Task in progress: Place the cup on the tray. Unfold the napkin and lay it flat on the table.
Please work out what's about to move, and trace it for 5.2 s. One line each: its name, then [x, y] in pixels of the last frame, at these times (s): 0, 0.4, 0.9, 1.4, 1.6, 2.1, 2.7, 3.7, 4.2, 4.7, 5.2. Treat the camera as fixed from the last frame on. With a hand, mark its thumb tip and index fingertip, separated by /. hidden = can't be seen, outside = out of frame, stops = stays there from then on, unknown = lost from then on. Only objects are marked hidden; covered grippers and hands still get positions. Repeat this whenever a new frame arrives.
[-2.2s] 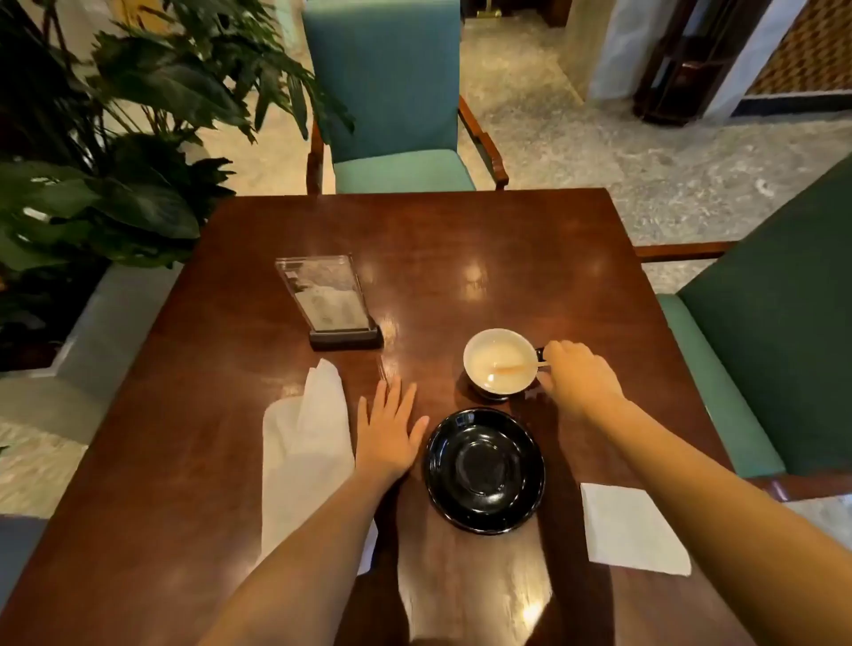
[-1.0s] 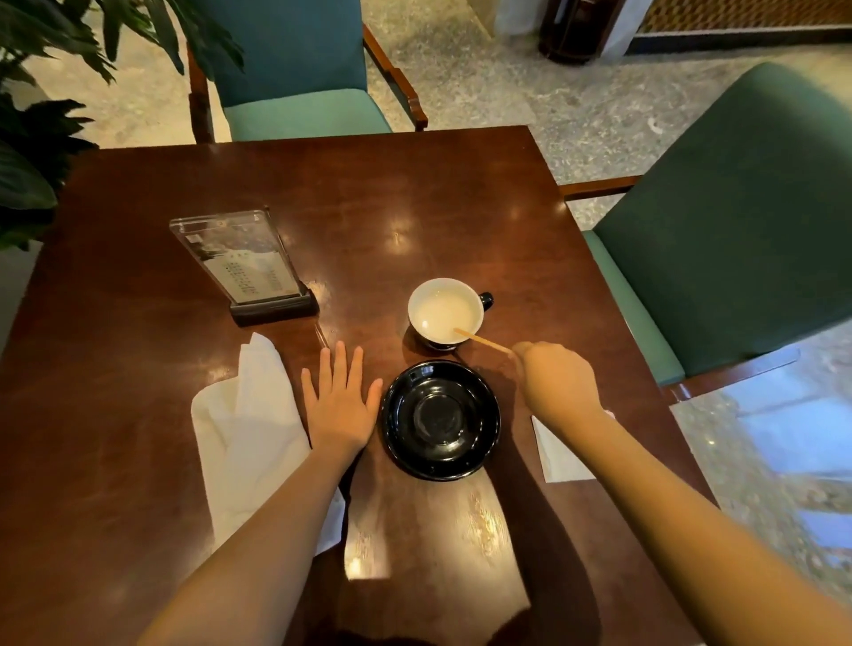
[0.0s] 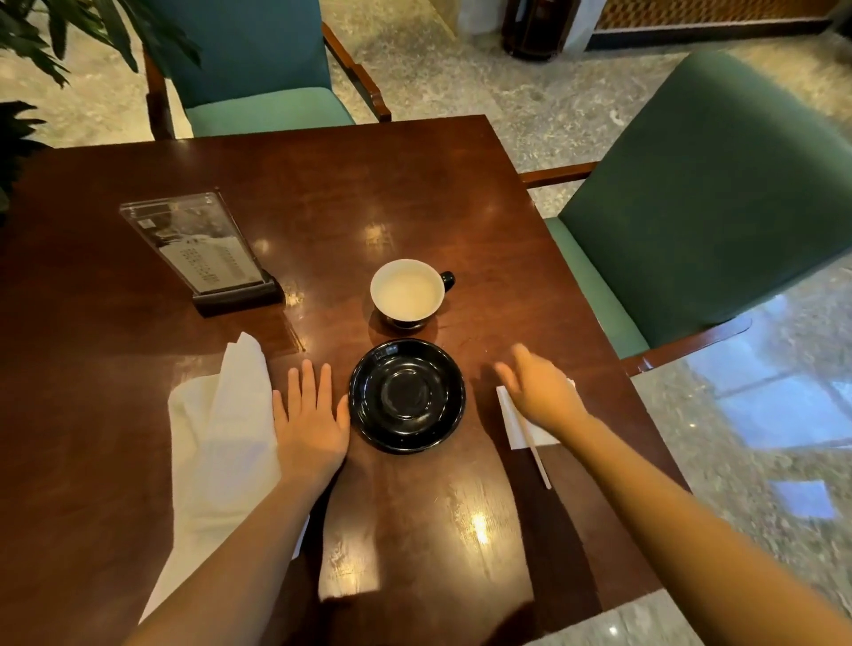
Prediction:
black cup with white interior: [407, 293] [408, 293] [405, 294] [412, 303] [413, 337] [403, 380] [404, 381] [391, 411] stops
white cloth napkin: [224, 464] [224, 464] [224, 464] [224, 464] [224, 464] [224, 464] [224, 464] [199, 526] [175, 567] outside [54, 590]
left hand: [342, 397]/[323, 369] [341, 399]/[322, 373] [341, 397]/[321, 369] [341, 396]/[322, 367] [341, 394]/[321, 365] [331, 402]/[299, 372] [331, 403]/[299, 372] [193, 538]/[163, 519] [202, 554]/[185, 534] [157, 495]/[164, 487] outside
right hand: [498, 363]/[510, 370] [453, 271]/[445, 278] [442, 280]/[452, 295] [455, 299]/[467, 319] [456, 324]/[468, 345] [446, 355]/[457, 374] [446, 360]/[453, 377] [252, 529]/[236, 482] [241, 542]/[265, 547] [181, 480]/[188, 483] [220, 393]/[237, 394]

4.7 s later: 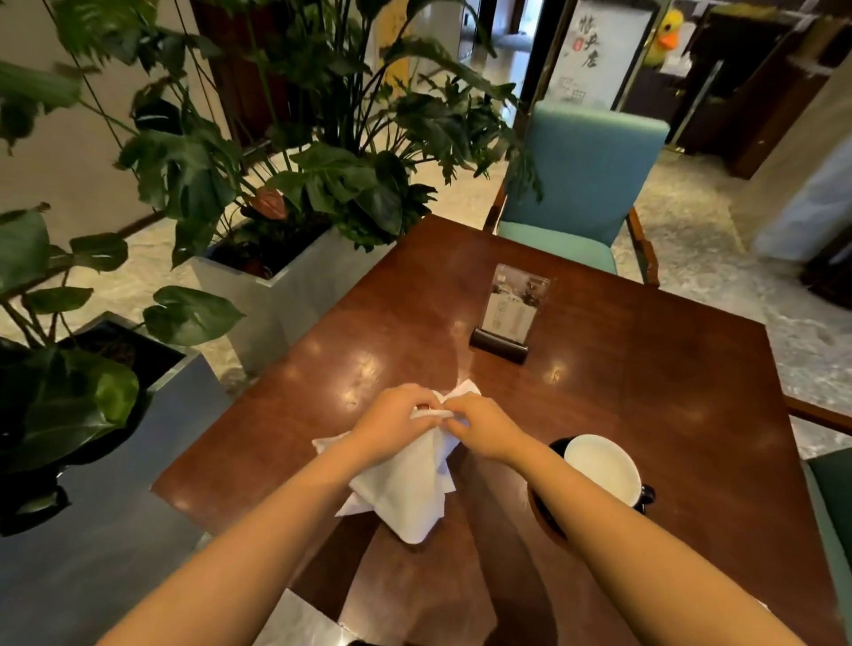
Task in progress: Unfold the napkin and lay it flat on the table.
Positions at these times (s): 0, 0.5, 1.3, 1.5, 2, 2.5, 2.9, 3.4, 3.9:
white cloth napkin: [403, 473] [403, 415] [415, 346] [414, 316] [385, 225] [395, 390] [377, 459] [369, 458] [371, 474]
left hand: [444, 415]/[446, 414] [345, 368]/[323, 371] [296, 211]/[310, 231] [263, 168]/[275, 184] [200, 112]/[225, 140] [236, 414]/[238, 440] [227, 516]/[229, 524] [430, 568]/[422, 532] [396, 501]/[381, 470]
right hand: [443, 420]/[439, 426] [492, 388]/[497, 396] [508, 206]/[504, 213] [543, 165]/[534, 169] [560, 131]/[545, 129] [500, 439]/[498, 450] [477, 571]/[490, 587] [434, 546]/[429, 559] [453, 432]/[453, 423]

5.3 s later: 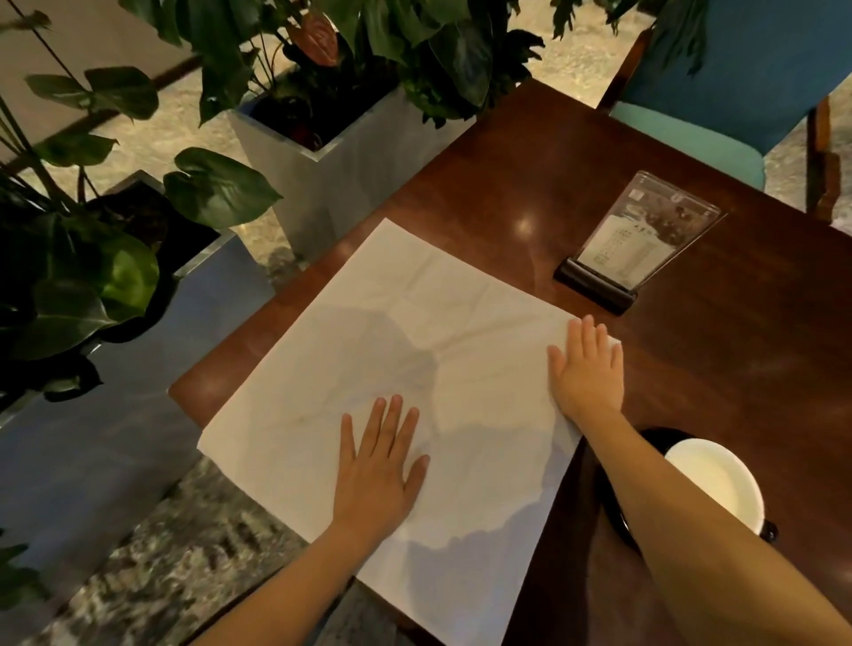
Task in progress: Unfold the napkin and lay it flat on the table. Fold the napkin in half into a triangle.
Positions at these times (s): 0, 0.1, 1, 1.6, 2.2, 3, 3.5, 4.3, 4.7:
white cloth napkin: [413, 406] [413, 406] [427, 413] [426, 392] [402, 326] [401, 337] [416, 335] [407, 321] [408, 324]
left hand: [422, 455]/[409, 410] [425, 448]/[413, 404] [462, 618]/[455, 576] [399, 356]/[394, 345] [389, 236]/[390, 241] [424, 231]/[428, 225] [427, 225]/[430, 233] [392, 219]/[395, 217] [385, 222]/[387, 221]
right hand: [556, 346]/[579, 320] [539, 354]/[558, 324] [472, 585]/[472, 581] [459, 323]/[461, 326] [431, 208]/[434, 219] [471, 271]/[467, 265] [487, 294]/[500, 302] [586, 331]/[595, 336] [610, 330]/[617, 319]

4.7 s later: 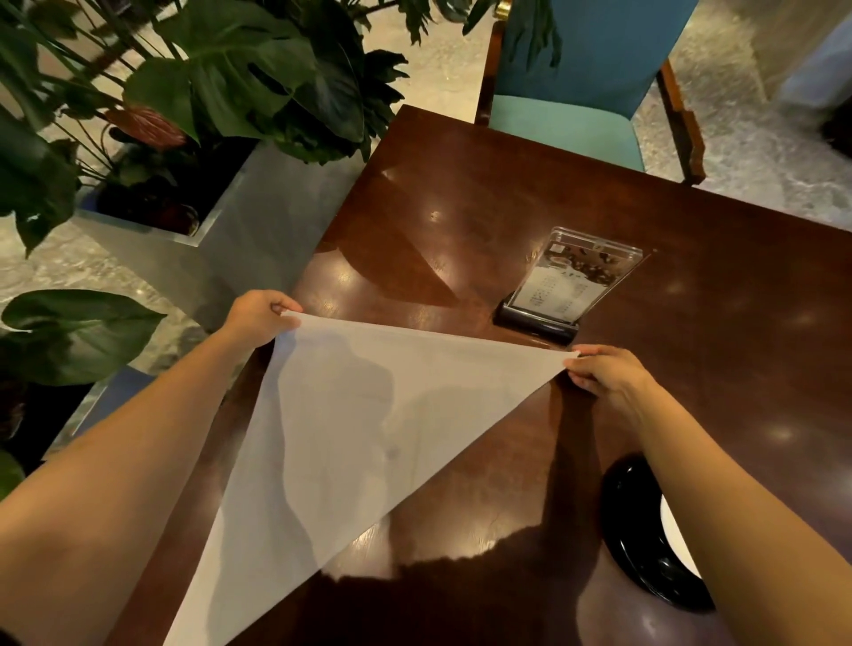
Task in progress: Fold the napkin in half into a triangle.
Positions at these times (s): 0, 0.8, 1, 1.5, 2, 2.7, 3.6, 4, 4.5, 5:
white cloth napkin: [359, 433] [363, 437] [363, 437] [363, 437] [391, 417] [414, 397] [419, 387] [419, 387] [419, 387] [408, 413]
left hand: [297, 318]/[299, 315] [322, 334]/[321, 321] [374, 455]/[362, 420] [327, 563]/[342, 511] [233, 525]/[239, 528] [310, 326]/[303, 313] [366, 387]/[362, 353] [358, 356]/[343, 313] [415, 393]/[418, 361] [376, 403]/[374, 381]
right hand: [564, 366]/[567, 352] [518, 373]/[521, 359] [375, 426]/[369, 401] [394, 427]/[394, 384] [398, 488]/[394, 453] [428, 483]/[437, 491] [364, 453]/[379, 410] [410, 522]/[419, 469] [409, 515]/[419, 471] [371, 545]/[367, 498]

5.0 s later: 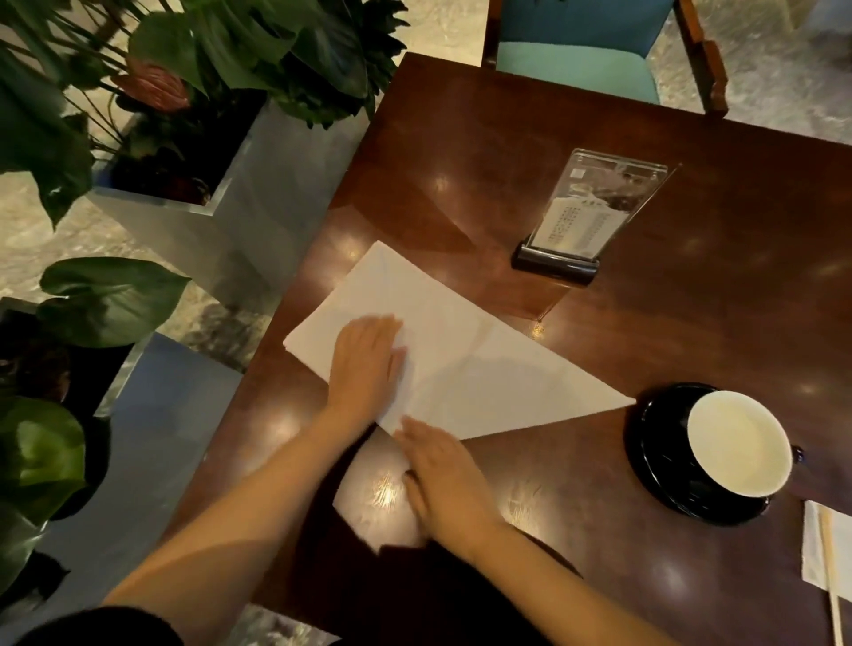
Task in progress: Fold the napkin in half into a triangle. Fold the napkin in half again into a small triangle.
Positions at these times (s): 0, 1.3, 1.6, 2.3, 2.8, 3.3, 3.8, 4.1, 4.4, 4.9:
white cloth napkin: [433, 357] [394, 357] [378, 341] [366, 340] [366, 340] [366, 340] [366, 340] [383, 365] [388, 377] [396, 351]
left hand: [401, 347]/[398, 327] [348, 453]/[331, 454] [337, 439]/[337, 450] [369, 394]/[338, 365] [366, 399]/[334, 375] [364, 397]/[334, 378] [369, 403]/[335, 382] [394, 421]/[365, 389] [298, 370]/[283, 371] [289, 342]/[289, 340]
right hand: [406, 476]/[399, 436] [499, 310]/[512, 322] [417, 259]/[431, 274] [345, 384]/[326, 355] [354, 279]/[347, 249] [367, 377]/[364, 342] [423, 291]/[433, 257] [470, 356]/[475, 329] [478, 359]/[482, 346] [490, 329]/[483, 330]

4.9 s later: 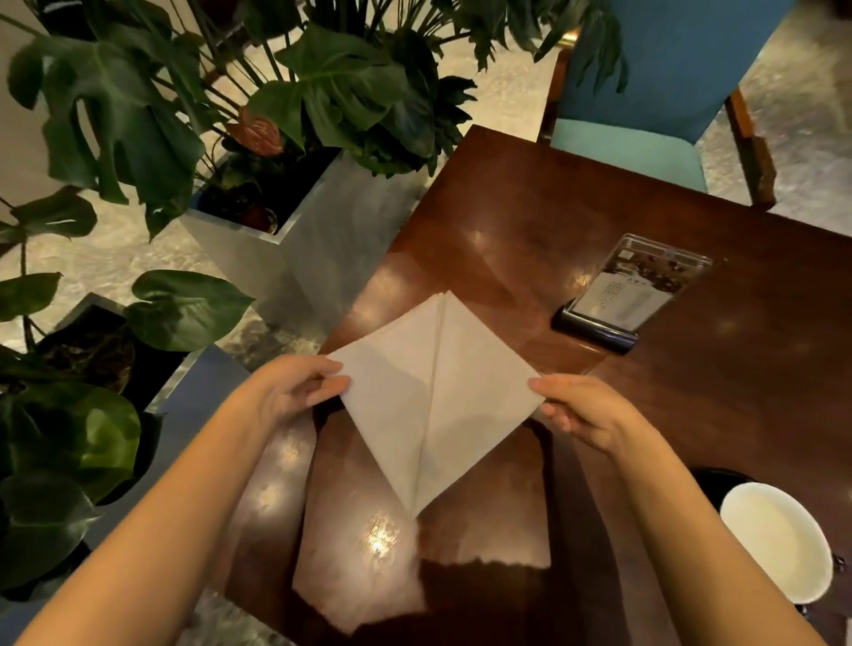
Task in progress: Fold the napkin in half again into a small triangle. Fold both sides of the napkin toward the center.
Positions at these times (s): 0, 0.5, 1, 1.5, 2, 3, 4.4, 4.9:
white cloth napkin: [435, 393] [455, 344] [450, 434] [448, 429] [441, 417] [443, 413] [435, 400] [436, 404]
left hand: [339, 371]/[339, 369] [347, 346]/[349, 349] [382, 425]/[380, 418] [401, 416]/[398, 414] [445, 426]/[453, 393] [451, 379]/[446, 348] [417, 355]/[417, 349] [430, 354]/[430, 352]
right hand: [528, 385]/[520, 386] [558, 371]/[562, 382] [519, 448]/[521, 450] [487, 409]/[494, 417] [471, 385]/[494, 398] [485, 433]/[484, 397] [469, 422]/[460, 389] [444, 355]/[444, 344]

